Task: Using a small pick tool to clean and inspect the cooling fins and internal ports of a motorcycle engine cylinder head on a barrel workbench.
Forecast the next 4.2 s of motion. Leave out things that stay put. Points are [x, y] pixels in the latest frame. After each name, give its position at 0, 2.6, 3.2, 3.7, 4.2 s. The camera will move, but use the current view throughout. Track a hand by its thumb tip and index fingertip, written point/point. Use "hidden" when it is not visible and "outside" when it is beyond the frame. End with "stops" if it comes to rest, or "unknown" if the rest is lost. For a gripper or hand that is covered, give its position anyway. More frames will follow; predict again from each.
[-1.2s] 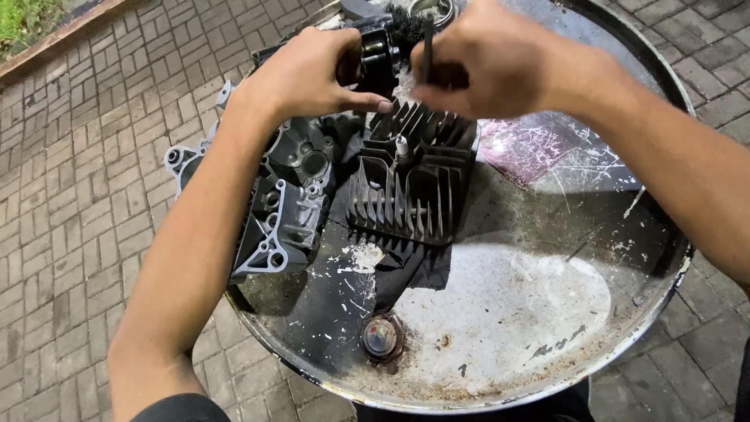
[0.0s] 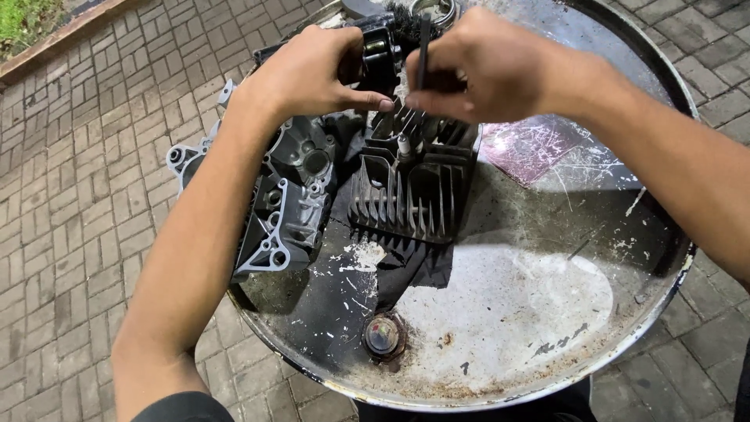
thin dark metal pick tool: [420, 77] [460, 42] [439, 58] [432, 69] [439, 56]
left hand: [393, 111]/[347, 76] [433, 88]/outside [396, 91]/[380, 21] [394, 95]/[349, 77] [399, 116]/[356, 84]
right hand: [411, 104]/[425, 105] [453, 41]/[474, 41] [435, 84]/[464, 86] [423, 100]/[466, 101] [428, 74]/[456, 83]

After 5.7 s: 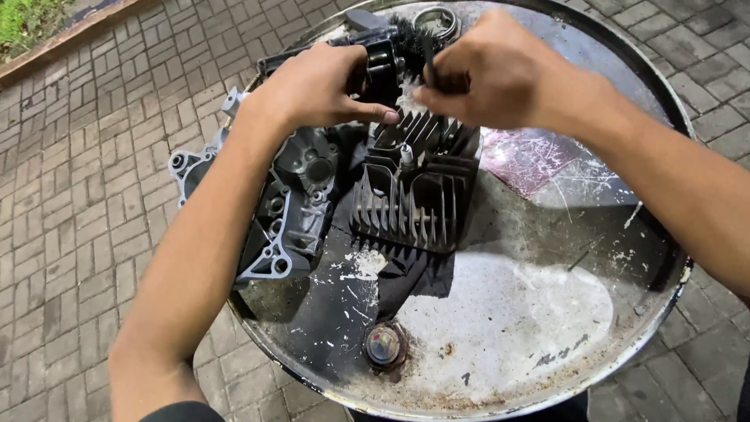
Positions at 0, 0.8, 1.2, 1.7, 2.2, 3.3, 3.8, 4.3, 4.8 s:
right hand: [420, 95]/[470, 118] [426, 88]/[476, 109] [418, 90]/[471, 113] [416, 92]/[470, 109] [422, 90]/[454, 103] [419, 96]/[466, 107] [417, 115]/[429, 113] [422, 96]/[448, 101] [425, 103]/[450, 115]

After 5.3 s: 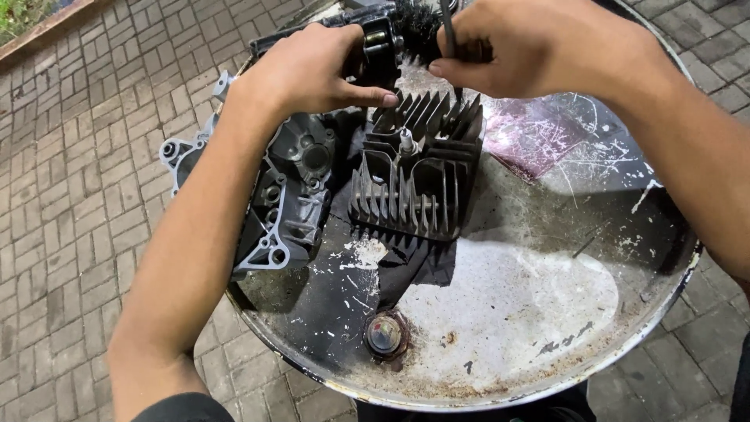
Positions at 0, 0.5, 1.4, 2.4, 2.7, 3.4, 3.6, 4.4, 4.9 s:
thin dark metal pick tool: [452, 49] [441, 58] [442, 77] [432, 83] [430, 89] [427, 90] [428, 82] [433, 72] [433, 78]
right hand: [438, 71]/[485, 78] [430, 87]/[459, 91] [433, 103]/[438, 93] [421, 113]/[434, 108] [419, 121]/[423, 115] [426, 134]/[418, 125] [421, 119]/[413, 107] [425, 105]/[422, 103] [422, 111]/[433, 114]

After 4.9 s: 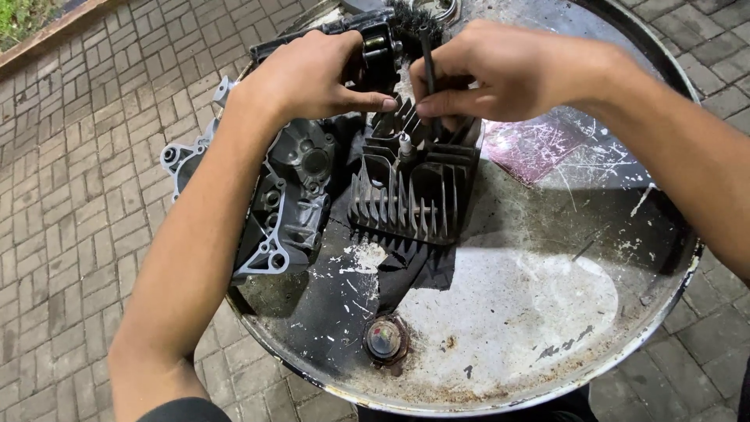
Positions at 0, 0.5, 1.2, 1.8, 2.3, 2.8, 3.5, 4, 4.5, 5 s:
thin dark metal pick tool: [431, 84] [436, 64] [431, 68] [462, 44] [443, 41] [432, 54] [443, 52] [437, 65] stops
black rag: [412, 266] [412, 266] [412, 266] [412, 266] [450, 275] stops
left hand: [395, 110]/[340, 78] [393, 108]/[351, 77] [391, 120]/[361, 91] [410, 177]/[428, 74] [428, 184]/[404, 87] [408, 186]/[417, 84] [409, 185]/[390, 115] [411, 185]/[404, 104] [411, 187]/[394, 111] [412, 186]/[394, 108]
right hand: [420, 116]/[432, 119] [429, 97]/[453, 102] [425, 105]/[453, 115] [443, 55]/[467, 60] [422, 52]/[443, 59] [416, 93]/[442, 87] [429, 65]/[451, 57] [420, 92]/[459, 85] [425, 84]/[453, 80] [422, 77]/[462, 79]

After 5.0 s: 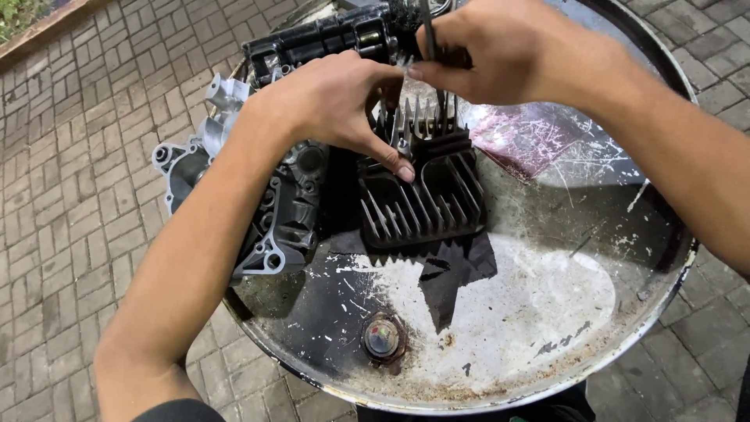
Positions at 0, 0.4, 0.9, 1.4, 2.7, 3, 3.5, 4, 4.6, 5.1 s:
thin dark metal pick tool: [432, 54] [431, 59] [431, 71] [435, 70] [437, 72] [438, 72] [457, 29] [439, 59] [440, 59] [441, 78]
right hand: [418, 72]/[459, 75] [413, 84]/[463, 92] [411, 98]/[448, 98] [414, 94]/[461, 95] [420, 100]/[437, 102] [414, 101]/[436, 100] [440, 35]/[471, 53] [425, 82]/[469, 84] [423, 81]/[459, 94] [419, 111]/[467, 101]

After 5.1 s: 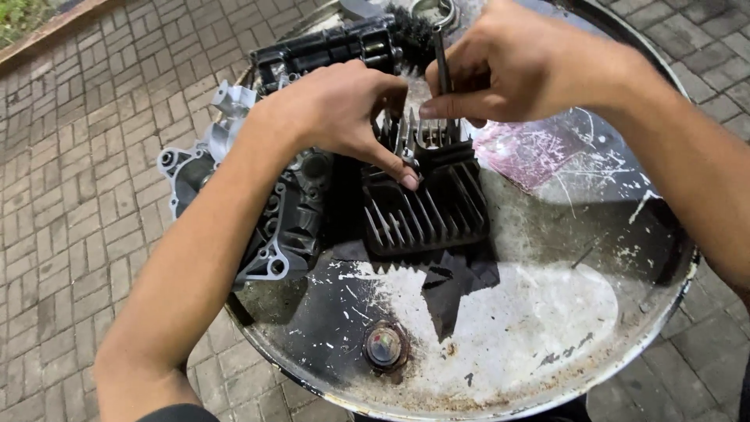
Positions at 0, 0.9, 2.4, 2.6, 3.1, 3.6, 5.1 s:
thin dark metal pick tool: [445, 87] [450, 82] [453, 76] [456, 67] [457, 66] [447, 81] [459, 49]
left hand: [413, 191]/[392, 121] [417, 119]/[380, 110] [410, 131]/[390, 103] [414, 132]/[389, 103] [414, 131]/[391, 106] [413, 130]/[393, 104] [416, 127]/[386, 100]
right hand: [423, 119]/[471, 110] [431, 117]/[447, 117] [436, 117]/[460, 123] [438, 87]/[459, 91] [434, 89]/[454, 88] [428, 115]/[427, 106] [440, 60]/[462, 65]

